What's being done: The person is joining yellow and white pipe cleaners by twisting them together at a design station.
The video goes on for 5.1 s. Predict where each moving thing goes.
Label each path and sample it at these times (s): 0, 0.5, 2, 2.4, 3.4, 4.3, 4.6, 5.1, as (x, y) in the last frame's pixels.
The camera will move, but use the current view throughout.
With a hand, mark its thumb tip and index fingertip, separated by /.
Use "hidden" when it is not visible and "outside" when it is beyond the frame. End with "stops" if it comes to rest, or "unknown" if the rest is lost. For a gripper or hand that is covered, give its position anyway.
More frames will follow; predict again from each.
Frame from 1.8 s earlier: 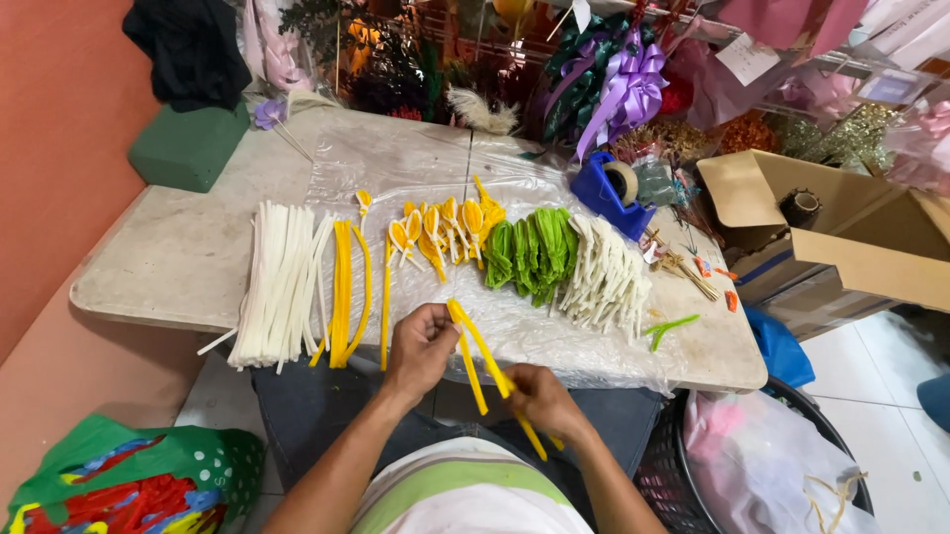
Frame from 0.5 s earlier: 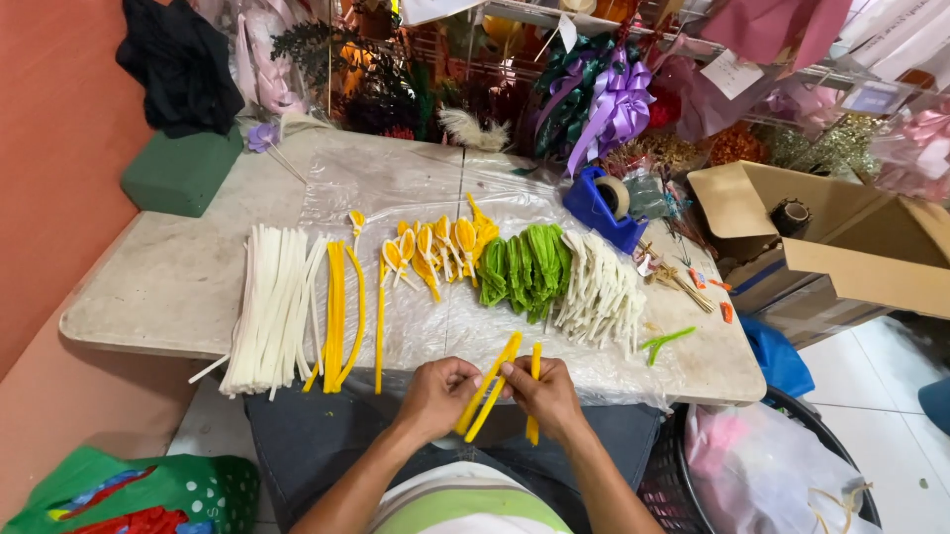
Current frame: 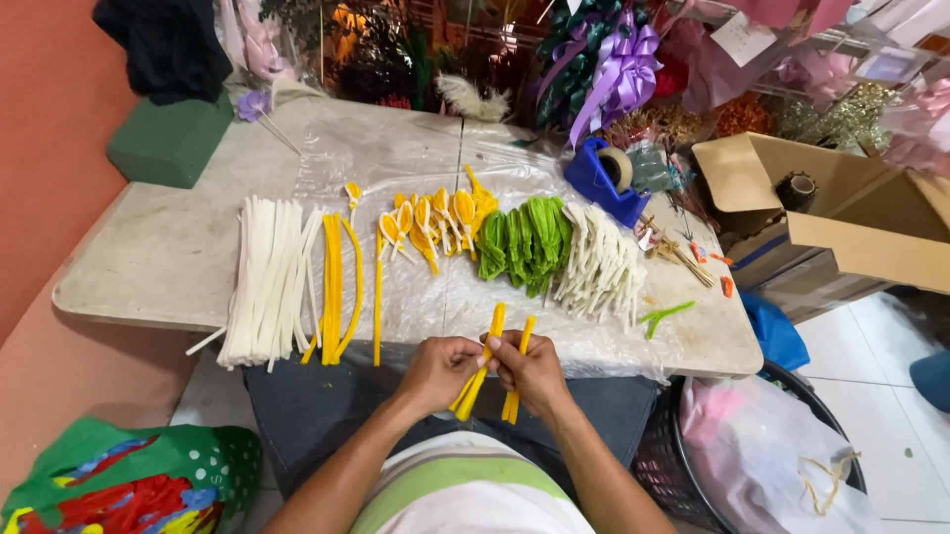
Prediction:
folded yellow pipe cleaner: (481, 363) (488, 359) (484, 349) (493, 356) (487, 368) (473, 357) (494, 378) (469, 353)
left hand: (488, 359)/(491, 351) (487, 353)/(497, 364) (472, 350)/(477, 354) (488, 354)/(494, 362) (472, 350)/(475, 350) (465, 349)/(465, 360) (482, 341)/(491, 345) (454, 316)/(469, 330)
right hand: (490, 339)/(487, 349) (498, 339)/(496, 344) (499, 355)/(495, 360) (501, 336)/(495, 338) (477, 364)/(476, 379) (485, 372)/(472, 359) (483, 362)/(475, 367) (492, 336)/(477, 350)

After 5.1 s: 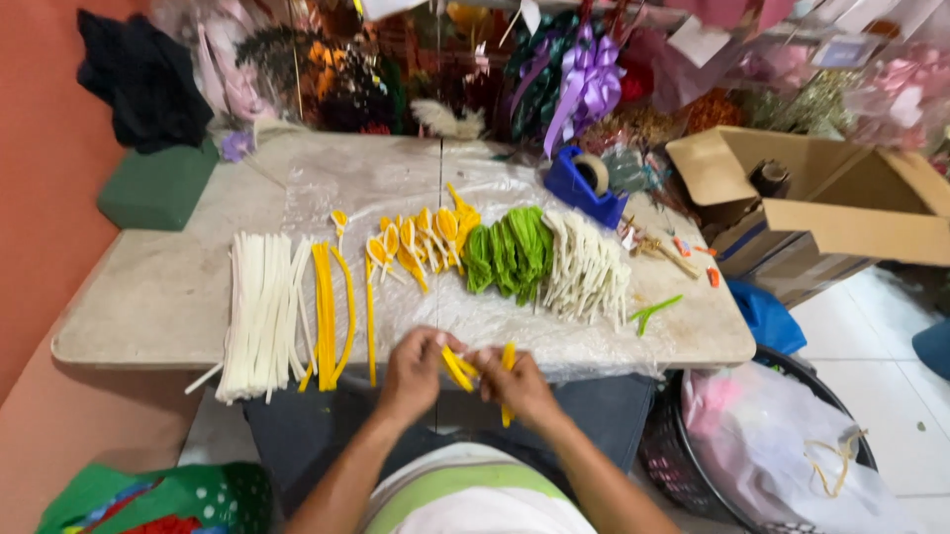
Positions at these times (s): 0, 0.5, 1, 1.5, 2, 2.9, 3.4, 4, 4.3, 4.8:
folded yellow pipe cleaner: (457, 368) (478, 377) (466, 392) (455, 407) (444, 421) hidden hidden hidden (437, 384) (401, 426)
folded yellow pipe cleaner: (508, 378) (514, 347) (477, 362) (481, 364) (482, 370) (468, 374) (470, 386) (474, 402) (468, 383) (450, 377)
left hand: (439, 333)/(455, 346) (495, 376)/(498, 367) (469, 369)/(476, 368) (467, 367)/(474, 369) (483, 365)/(482, 360) (463, 355)/(461, 374) (461, 355)/(458, 377) (464, 374)/(455, 389) (464, 376)/(468, 377) (442, 366)/(447, 377)
right hand: (479, 349)/(466, 364) (508, 321)/(475, 316) (479, 363)/(476, 359) (493, 364)/(490, 367) (486, 345)/(484, 345) (476, 381)/(455, 352) (479, 372)/(485, 395) (475, 396)/(458, 401) (469, 390)/(466, 394) (474, 393)/(473, 381)

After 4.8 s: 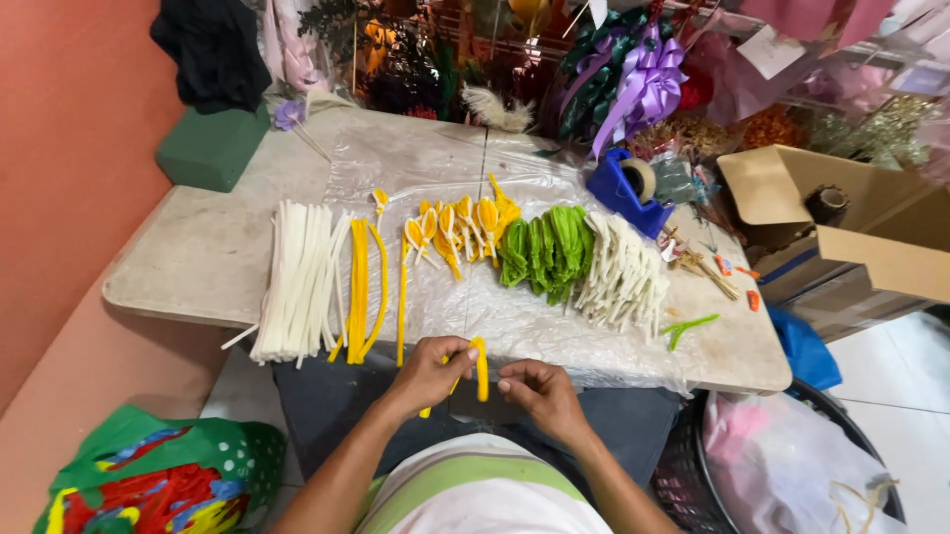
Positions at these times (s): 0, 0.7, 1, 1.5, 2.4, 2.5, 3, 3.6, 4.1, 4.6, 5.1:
folded yellow pipe cleaner: (427, 406) hidden hidden hidden (451, 418) (453, 413) (458, 411) hidden hidden hidden (436, 416)
folded yellow pipe cleaner: (479, 365) (334, 303) (387, 330) (476, 375) (481, 353) (481, 347) (500, 343) (502, 346) (503, 375) (492, 391) (526, 372)
white pipe cleaner: hidden hidden hidden (511, 332) (519, 341) (522, 345) (504, 366) (505, 355) (491, 355) (488, 355) (535, 340)
left hand: (474, 353)/(477, 364) (348, 305)/(328, 308) (316, 304)/(308, 310) (491, 366)/(481, 372) (483, 347)/(490, 355) (480, 340)/(486, 348) (488, 346)/(496, 339) (496, 352)/(495, 345) (498, 368)/(500, 375) (501, 382)/(500, 388) (493, 374)/(496, 367)
right hand: (501, 384)/(500, 372) (502, 392)/(493, 386) (503, 397)/(495, 394) (521, 344)/(510, 330) (518, 351)/(522, 354) (522, 350)/(521, 354) (503, 357)/(498, 362) (509, 364)/(506, 363) (513, 358)/(513, 359) (505, 365)/(504, 366) (544, 348)/(536, 354)

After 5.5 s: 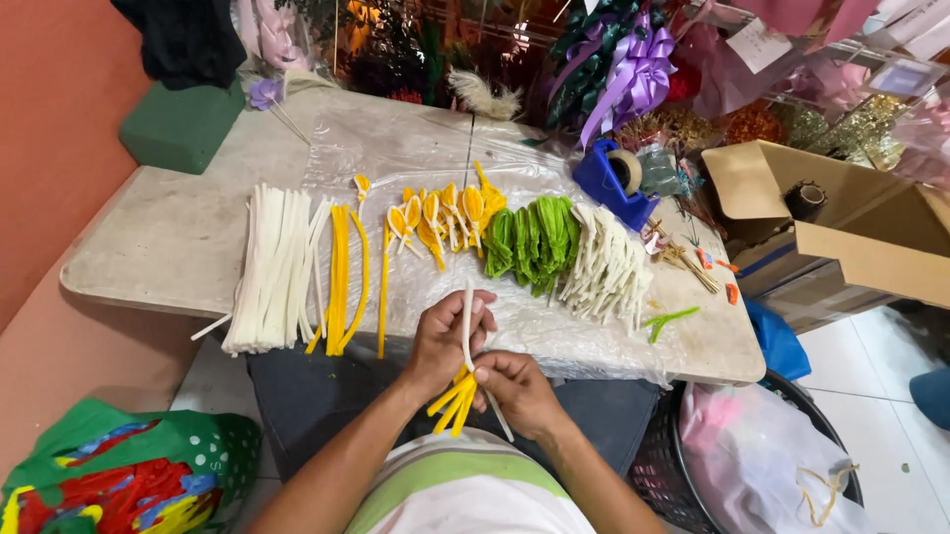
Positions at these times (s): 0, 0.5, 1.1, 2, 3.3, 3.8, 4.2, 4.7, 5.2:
folded yellow pipe cleaner: (442, 379) (469, 342) (469, 316) (484, 343) (478, 358) (482, 352) stops
folded yellow pipe cleaner: (457, 400) (478, 383) (472, 388) (477, 378) (482, 386) stops
white pipe cleaner: (469, 363) (487, 345) (477, 351) (488, 350) (466, 339) (469, 339) (472, 342) (477, 336) (489, 345)
left hand: (481, 301)/(495, 298) (474, 337)/(473, 329) (465, 311)/(466, 314) (478, 354)/(479, 347) (474, 351)/(479, 355) (479, 362)/(479, 364) (476, 366)/(479, 369) (469, 356)/(481, 351) (476, 356)/(488, 343)
right hand: (476, 371)/(470, 373) (500, 360)/(491, 365) (488, 361)/(488, 374) (495, 353)/(489, 358) (487, 362)/(483, 348) (493, 361)/(491, 344) (490, 363)/(490, 343) (490, 354)/(488, 361) (496, 356)/(495, 364)

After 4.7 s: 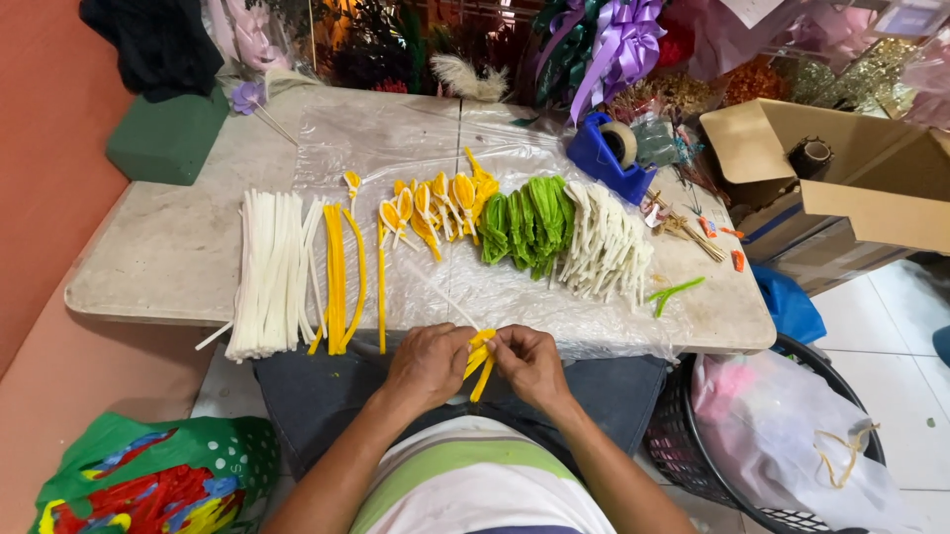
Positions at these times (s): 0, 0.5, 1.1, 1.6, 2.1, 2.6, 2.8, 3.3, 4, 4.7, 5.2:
folded yellow pipe cleaner: (481, 340) (480, 337) (476, 356) (477, 361) (479, 361) (481, 365) (473, 367) (459, 369) (476, 367) (469, 363) (469, 362)
folded yellow pipe cleaner: (479, 371) (485, 370) (485, 368) (484, 370) (485, 366) (485, 374) (476, 372) (459, 372) (479, 372) stops
white pipe cleaner: (472, 325) (485, 333) (474, 326) (471, 330) (472, 328) (480, 331) (476, 328) (479, 344) (485, 332) (475, 327) (475, 328)
left hand: (465, 346)/(477, 340) (471, 345)/(483, 331) (475, 338)/(481, 335) (474, 344)/(478, 354) (477, 346)/(480, 355) (487, 351)/(486, 347) (489, 349)/(483, 346) (473, 341)/(475, 357) (487, 340)/(492, 355) (489, 329)/(490, 337) (485, 333)/(488, 339)
right hand: (488, 341)/(486, 349) (493, 343)/(493, 351) (491, 347)/(489, 350) (490, 346)/(489, 346) (489, 344)/(493, 338) (492, 346)/(493, 345) (489, 346)/(486, 344) (550, 316)/(551, 319) (507, 310)/(503, 294) (499, 331)/(491, 338) (506, 332)/(498, 342)

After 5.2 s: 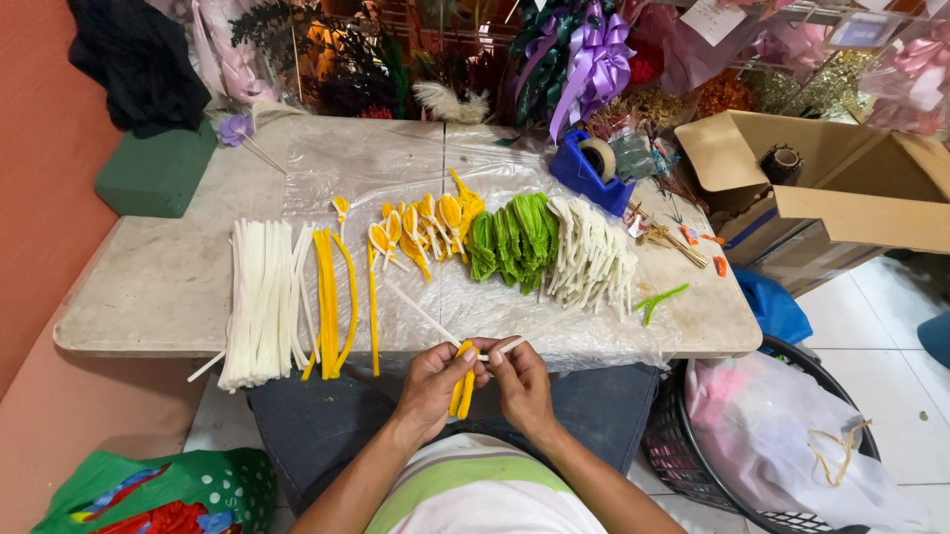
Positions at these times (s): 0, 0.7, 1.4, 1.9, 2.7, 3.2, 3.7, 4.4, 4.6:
folded yellow pipe cleaner: (460, 380) (477, 376) (480, 398) (473, 400) (488, 371) (458, 359) (465, 364) (474, 350) (464, 346)
folded yellow pipe cleaner: (466, 384) (478, 376) (487, 403) (473, 403) (488, 374) (458, 359) (465, 364) (474, 350) (464, 346)
white pipe cleaner: (465, 346) (486, 341) (507, 318) (513, 323) (523, 327) (500, 355) (486, 348) (487, 371) (484, 367)
left hand: (475, 350)/(478, 356) (492, 375)/(483, 399) (500, 366)/(503, 380) (491, 356)/(501, 368) (491, 362)/(495, 357) (466, 360)/(473, 357) (474, 364)/(481, 362) (471, 350)/(479, 350) (469, 350)/(477, 347)
right hand: (495, 348)/(488, 358) (495, 335)/(486, 347) (502, 324)/(486, 337) (506, 327)/(490, 334) (518, 326)/(501, 330) (509, 350)/(489, 339) (487, 355)/(487, 369) (487, 344)/(490, 364) (484, 355)/(484, 356)

